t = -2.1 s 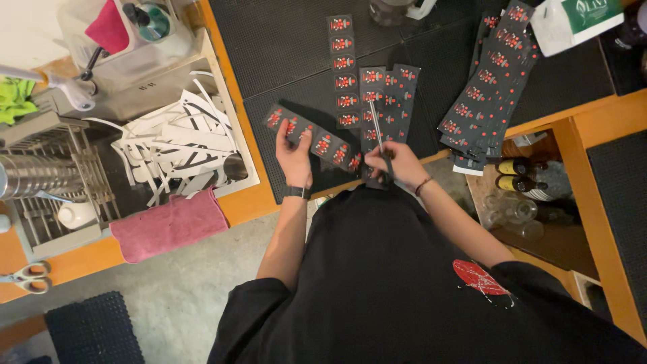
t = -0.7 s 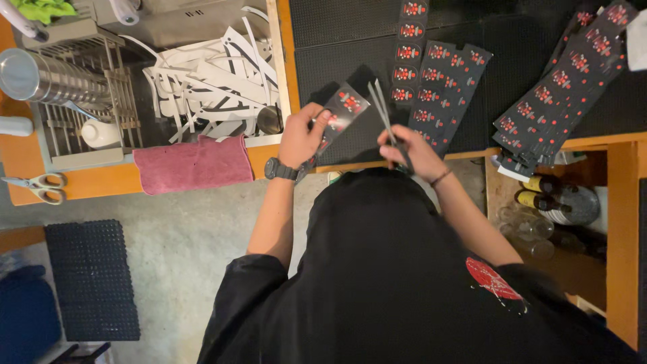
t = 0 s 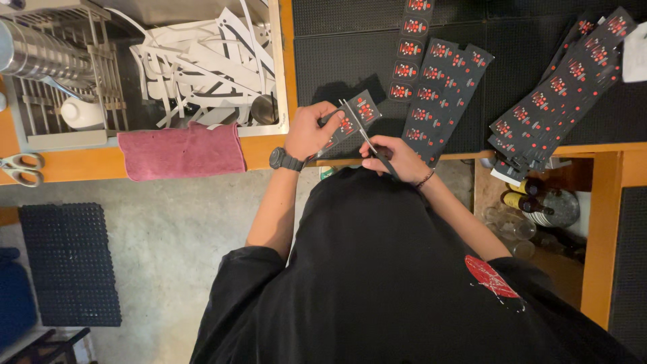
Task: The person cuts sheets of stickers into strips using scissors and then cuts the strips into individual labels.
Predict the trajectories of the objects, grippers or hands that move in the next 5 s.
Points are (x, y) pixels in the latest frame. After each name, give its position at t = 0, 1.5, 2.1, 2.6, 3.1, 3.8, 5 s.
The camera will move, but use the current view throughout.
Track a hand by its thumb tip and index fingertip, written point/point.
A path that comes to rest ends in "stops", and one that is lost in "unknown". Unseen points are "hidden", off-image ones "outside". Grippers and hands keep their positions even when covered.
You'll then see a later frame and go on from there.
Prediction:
black-handled scissors: (368, 141) (367, 139) (367, 140) (368, 138) (401, 108) (366, 142) (404, 111)
black sticker strip with red figures: (336, 129) (333, 135) (337, 134) (339, 142) (345, 146) (332, 132) (349, 146)
left hand: (341, 115)/(337, 118) (338, 115)/(332, 123) (341, 118)/(338, 124) (349, 124)/(344, 129) (354, 142)/(350, 141) (338, 126)/(327, 128) (358, 152)/(351, 148)
right hand: (364, 163)/(362, 155) (362, 159)/(361, 157) (365, 159)/(359, 157) (362, 154)/(363, 154) (379, 127)/(384, 122) (360, 164)/(360, 153) (377, 131)/(387, 126)

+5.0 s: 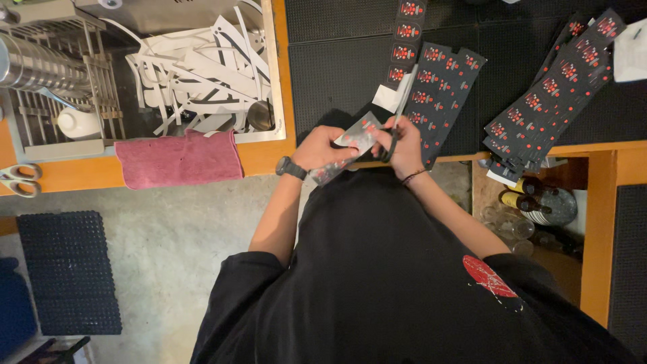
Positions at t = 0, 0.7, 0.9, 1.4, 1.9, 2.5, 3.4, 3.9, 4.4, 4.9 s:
black-handled scissors: (399, 113) (363, 144) (362, 146) (362, 146) (401, 114) (363, 138) (371, 130) (365, 136) stops
black sticker strip with red figures: (346, 148) (331, 133) (331, 134) (320, 142) (347, 139) (340, 117) (330, 103) (340, 105) (354, 103) (356, 106)
left hand: (355, 153)/(348, 149) (336, 133)/(327, 134) (337, 133)/(327, 135) (336, 135)/(329, 135) (351, 147)/(345, 143) (341, 128)/(333, 126) (333, 113)/(317, 101) (337, 105)/(333, 99) (349, 115)/(347, 103) (350, 119)/(348, 104)
right hand: (373, 132)/(383, 128) (358, 167)/(358, 157) (357, 169)/(358, 159) (357, 166)/(364, 163) (376, 132)/(386, 128) (356, 162)/(358, 152) (361, 152)/(363, 144) (357, 160)/(360, 151) (356, 155)/(359, 146) (357, 155)/(359, 147)

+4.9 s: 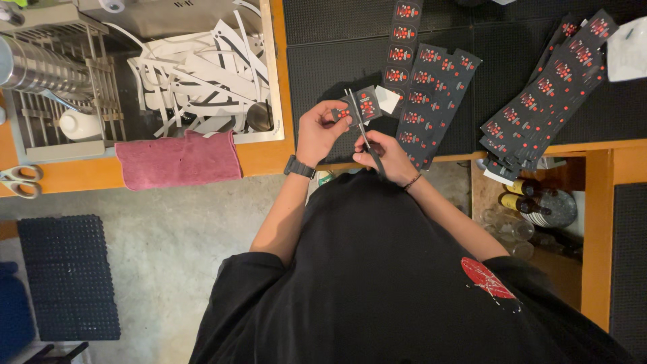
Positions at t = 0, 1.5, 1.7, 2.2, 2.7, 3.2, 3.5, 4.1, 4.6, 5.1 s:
black-handled scissors: (364, 133) (452, 143) (434, 137) (390, 150) (409, 117) (419, 96) (425, 92) (434, 69) (451, 68) (381, 136)
black sticker strip with red figures: (401, 51) (401, 51) (401, 51) (401, 51) (401, 51) (401, 51) (393, 29) (387, 33) (397, 81) (318, 75)
left hand: (348, 120)/(346, 106) (399, 152)/(389, 139) (399, 151)/(391, 139) (372, 123)/(371, 108) (374, 112)/(382, 84) (380, 123)/(386, 96) (381, 123)/(386, 96) (385, 117)/(383, 95) (386, 91)/(379, 50) (350, 81)/(335, 56)
right hand: (355, 157)/(357, 148) (429, 156)/(439, 155) (417, 157)/(428, 153) (387, 164)/(381, 163) (394, 132)/(387, 130) (402, 108)/(408, 103) (407, 103)/(415, 98) (413, 88)/(425, 79) (436, 91)/(439, 72) (368, 155)/(370, 142)

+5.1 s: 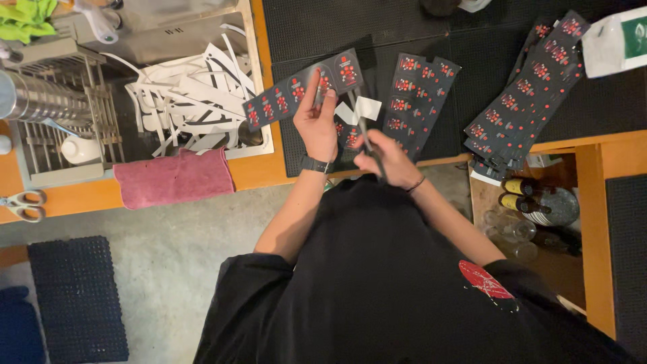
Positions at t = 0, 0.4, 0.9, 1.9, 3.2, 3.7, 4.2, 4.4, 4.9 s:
black-handled scissors: (367, 142) (359, 133) (358, 133) (352, 133) (354, 134) (355, 129) (350, 140) (353, 133) (355, 130)
black sticker strip with red figures: (301, 89) (316, 102) (319, 105) (307, 110) (321, 102) (324, 102) (323, 93) (332, 97) (334, 99)
left hand: (332, 92)/(316, 70) (345, 110)/(332, 87) (346, 113)/(333, 90) (336, 111)/(327, 94) (338, 111)/(328, 93) (340, 112)/(322, 93) (331, 104)/(318, 88) (339, 110)/(328, 94) (343, 112)/(332, 96)
right hand: (356, 161)/(357, 149) (347, 150)/(349, 142) (347, 148)/(350, 145) (342, 150)/(346, 146) (343, 151)/(347, 146) (346, 148)/(351, 147) (340, 156)/(344, 150) (343, 150)/(347, 146) (344, 146)/(350, 144)

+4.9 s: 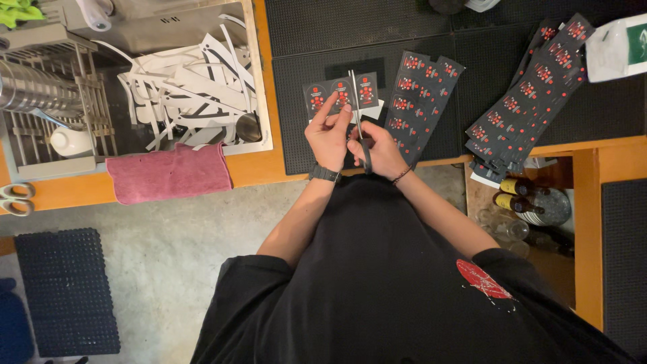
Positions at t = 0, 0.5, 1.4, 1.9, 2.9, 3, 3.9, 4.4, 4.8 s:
black-handled scissors: (359, 127) (353, 136) (358, 132) (368, 139) (445, 125) (447, 125) (421, 92) (368, 137) (370, 130)
black sticker strip with red figures: (341, 95) (329, 85) (350, 95) (335, 104) hidden hidden hidden hidden hidden
black sticker strip with red figures: (401, 106) (401, 106) (401, 106) (401, 106) (401, 106) (401, 106) (369, 98) (315, 95) (331, 99)
left hand: (348, 109)/(338, 92) (338, 104)/(325, 86) (347, 107)/(343, 97) (344, 113)/(337, 103) (398, 151)/(402, 120) (398, 152)/(402, 121) (383, 118)/(386, 122) (342, 101)/(344, 105) (348, 107)/(349, 107)
right hand: (348, 143)/(353, 142) (345, 156)/(349, 150) (348, 149)/(352, 145) (354, 154)/(363, 156) (425, 138)/(434, 136) (424, 135)/(433, 132) (404, 114)/(413, 101) (356, 160)/(362, 147) (356, 150)/(360, 138)

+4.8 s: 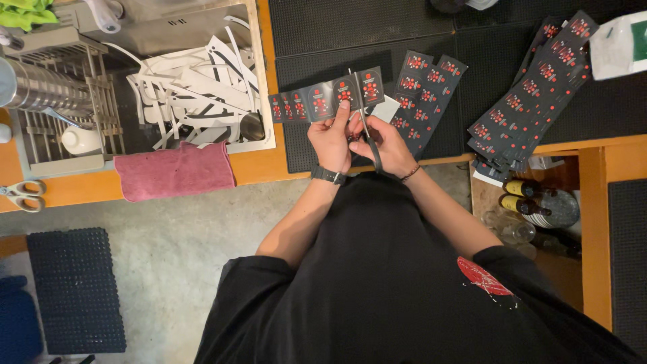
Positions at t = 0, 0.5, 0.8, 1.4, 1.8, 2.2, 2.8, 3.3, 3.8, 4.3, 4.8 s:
black-handled scissors: (365, 126) (363, 123) (379, 113) (373, 127) (362, 126) (362, 126) (367, 121) (370, 119) (372, 117) (399, 103) (363, 128)
black sticker strip with red figures: (327, 97) (317, 102) (316, 108) (302, 102) (328, 102) (322, 104) (319, 102) (331, 108) (323, 110) (330, 107) (328, 101)
left hand: (343, 104)/(344, 104) (343, 104)/(344, 107) (346, 108)/(348, 115) (324, 98)/(323, 98) (341, 103)/(344, 105) (340, 104)/(342, 106) (344, 107)/(343, 111) (350, 110)/(351, 119) (352, 113)/(349, 123) (343, 112)/(346, 117) (342, 105)/(345, 107)
right hand: (351, 147)/(355, 135) (352, 145)/(358, 139) (359, 134)/(367, 127) (357, 146)/(361, 134) (351, 147)/(353, 137) (351, 147)/(354, 138) (351, 142)/(355, 133) (359, 134)/(360, 131) (359, 135)/(363, 131) (377, 118)/(384, 114) (352, 147)/(353, 135)

